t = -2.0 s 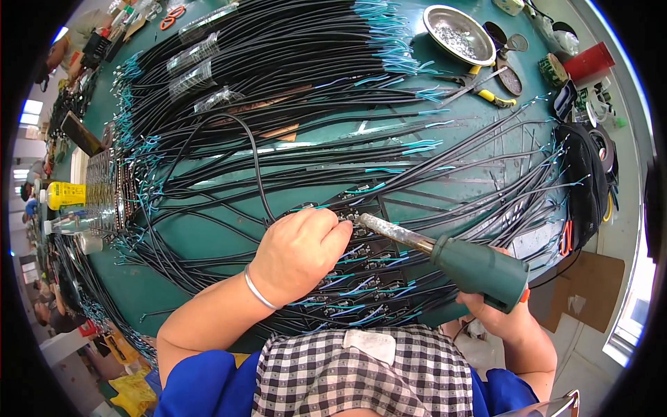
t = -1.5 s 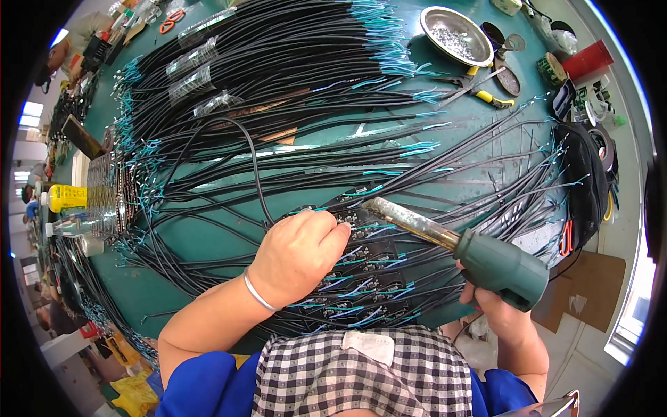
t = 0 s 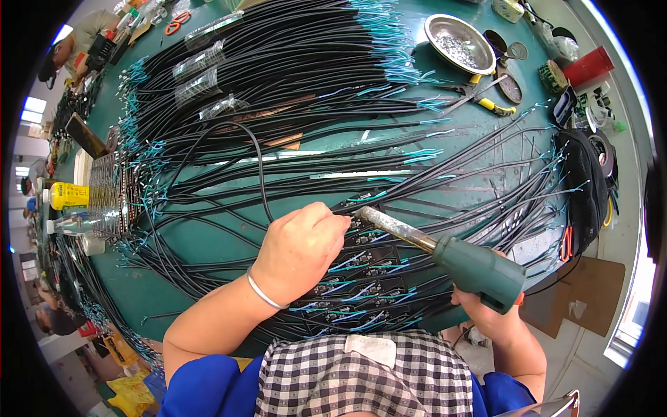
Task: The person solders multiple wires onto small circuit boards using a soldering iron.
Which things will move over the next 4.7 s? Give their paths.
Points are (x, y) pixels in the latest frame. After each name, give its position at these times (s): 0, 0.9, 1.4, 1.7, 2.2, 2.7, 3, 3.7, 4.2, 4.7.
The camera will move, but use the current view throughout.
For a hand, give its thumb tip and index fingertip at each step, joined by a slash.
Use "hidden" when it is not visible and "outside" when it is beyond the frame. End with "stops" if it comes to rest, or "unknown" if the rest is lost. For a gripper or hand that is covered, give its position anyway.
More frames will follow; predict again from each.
green soldering gun: (456, 257) (507, 211) (509, 192) (513, 188) (513, 177) (512, 179) (519, 182) (520, 215) (529, 223) (530, 224)
black circuit board panel: (107, 194) (107, 194) (107, 194) (107, 194) (121, 182) (62, 202) (133, 190) (361, 262) stops
black cable with blue wire ends: (256, 148) (257, 145) (222, 138) (156, 213) hidden hidden hidden hidden hidden hidden
small bunch of black cables: hidden hidden hidden hidden hidden hidden hidden hidden (351, 141) (317, 100)
left hand: (339, 231)/(346, 223) (339, 229)/(343, 222) (323, 245)/(300, 229) (138, 216)/(120, 200) (140, 223)/(125, 197) (36, 251)/(37, 239) (109, 338)/(91, 317) (315, 316)/(337, 317) (322, 166)/(343, 135) (306, 122)/(310, 110)
right hand: (451, 293)/(452, 266) (504, 253)/(482, 218) (508, 214)/(489, 192) (510, 208)/(492, 187) (511, 200)/(493, 180) (510, 194)/(494, 177) (518, 194)/(500, 179) (519, 232)/(504, 214) (529, 244)/(513, 221) (528, 247)/(513, 222)

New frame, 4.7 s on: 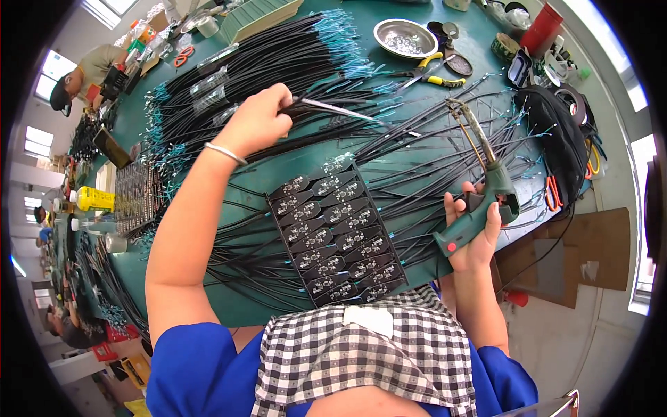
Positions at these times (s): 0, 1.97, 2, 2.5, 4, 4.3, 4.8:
green soldering gun: (495, 182) (496, 175) (495, 175) (495, 176) (412, 228) (410, 232) (412, 246)
small bunch of black cables: (287, 102) (229, 187) (221, 197) hidden (220, 197) (221, 199) (223, 208)
left hand: (278, 120)/(281, 110) (233, 131)/(242, 129) (218, 149)/(225, 145) (312, 179)/(301, 173) (278, 218)/(286, 205) (280, 222)/(288, 209) (282, 232)/(289, 221)
right hand: (497, 203)/(479, 185) (497, 195)/(480, 178) (496, 195)/(479, 177) (497, 196)/(481, 178) (411, 268)/(402, 241) (405, 276)/(399, 251) (408, 288)/(401, 261)

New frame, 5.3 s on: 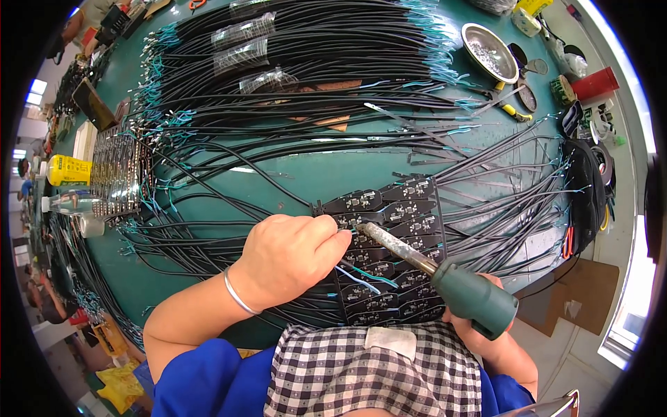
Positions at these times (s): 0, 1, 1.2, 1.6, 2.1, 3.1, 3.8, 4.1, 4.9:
green soldering gun: (451, 281) (466, 273) (457, 267) (453, 268) (448, 273) (497, 271) (487, 295) (477, 301) (452, 299)
small bunch of black cables: (248, 204) (247, 207) (247, 206) (246, 206) (247, 206) (265, 214) (257, 230) (256, 222) (257, 223)
left hand: (330, 246)/(339, 237) (325, 249)/(343, 227) (323, 243)/(342, 223) (328, 240)/(343, 222) (329, 236)/(342, 222) (360, 262)/(387, 247) (358, 294)/(372, 278) (347, 262)/(357, 252) (348, 268)/(354, 260)
right hand: (443, 317)/(445, 293) (449, 310)/(449, 293) (448, 305)/(446, 285) (455, 296)/(447, 276) (448, 304)/(444, 286) (485, 308)/(479, 273) (470, 323)/(465, 299) (460, 327)/(458, 307) (452, 320)/(447, 312)

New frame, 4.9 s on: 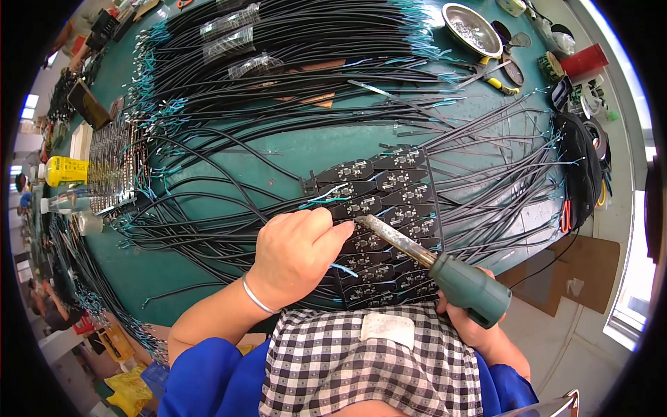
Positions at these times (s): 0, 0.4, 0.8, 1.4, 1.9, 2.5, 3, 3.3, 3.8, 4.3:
green soldering gun: (449, 273) (466, 274) (464, 277) (452, 283) (463, 284) (455, 276) (450, 272) (449, 270) (477, 264) (490, 272)
small bunch of black cables: (246, 196) (247, 199) (247, 197) (247, 198) (248, 197) (247, 196) (246, 196) (246, 196) (244, 196) (180, 241)
left hand: (338, 240)/(344, 231) (339, 234)/(340, 232) (332, 240)/(346, 231) (329, 246)/(346, 235) (330, 245)/(346, 235) (340, 242)/(348, 233) (344, 239)/(347, 231) (345, 238)/(347, 230) (344, 236)/(345, 228) (288, 266)/(306, 253)
right hand: (450, 296)/(444, 287) (449, 303)/(446, 287) (450, 305)/(445, 288) (439, 315)/(439, 294) (444, 310)/(444, 292) (442, 308)/(441, 288) (436, 308)/(439, 286) (436, 308)/(439, 286) (466, 305)/(453, 267) (477, 305)/(471, 269)

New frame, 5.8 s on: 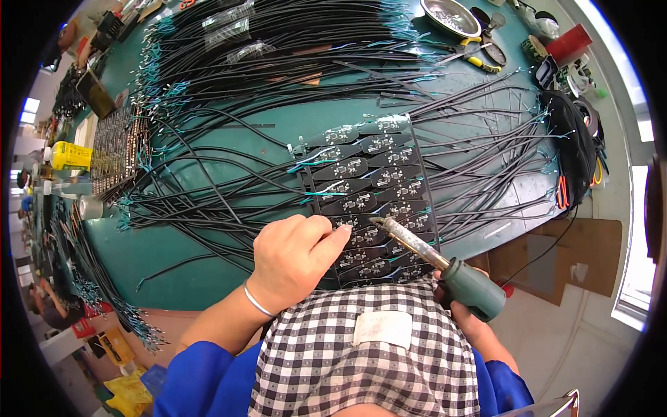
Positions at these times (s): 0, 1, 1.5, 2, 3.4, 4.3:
green soldering gun: (456, 277) (453, 275) (454, 279) (446, 279) (472, 279) (448, 296)
small bunch of black cables: (224, 203) (230, 200) (232, 200) (233, 202) (229, 228) (250, 229)
left hand: (328, 242)/(342, 232) (333, 234)/(345, 223) (331, 241)/(346, 230) (332, 246)/(346, 235) (324, 248)/(330, 244) (347, 269)/(355, 261)
right hand: (445, 300)/(443, 286) (432, 297)/(436, 280) (437, 301)/(441, 282) (432, 297)/(430, 283) (461, 309)/(445, 275) (436, 312)/(438, 297)

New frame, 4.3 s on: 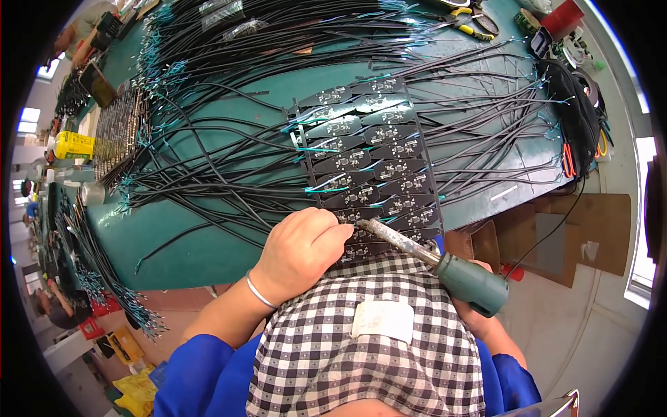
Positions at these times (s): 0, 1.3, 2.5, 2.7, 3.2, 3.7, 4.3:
green soldering gun: (454, 272) (463, 260) (477, 241) (490, 222) (515, 197) (532, 198) (539, 221)
small bunch of black cables: (229, 190) (229, 182) (226, 184) (228, 184) (217, 167) hidden hidden
black cable with blue wire ends: hidden hidden hidden hidden hidden (301, 38) (212, 106)
left hand: (338, 240)/(346, 229) (342, 220)/(341, 219) (339, 216)/(337, 215) (339, 213)/(336, 212) (341, 202)/(335, 200) (382, 26)/(379, 23) (378, 102)/(375, 92)
right hand: (442, 292)/(444, 274) (445, 284)/(449, 263) (464, 271)/(450, 251) (481, 257)/(471, 214) (513, 230)/(506, 183) (525, 222)/(518, 186) (531, 246)/(519, 202)

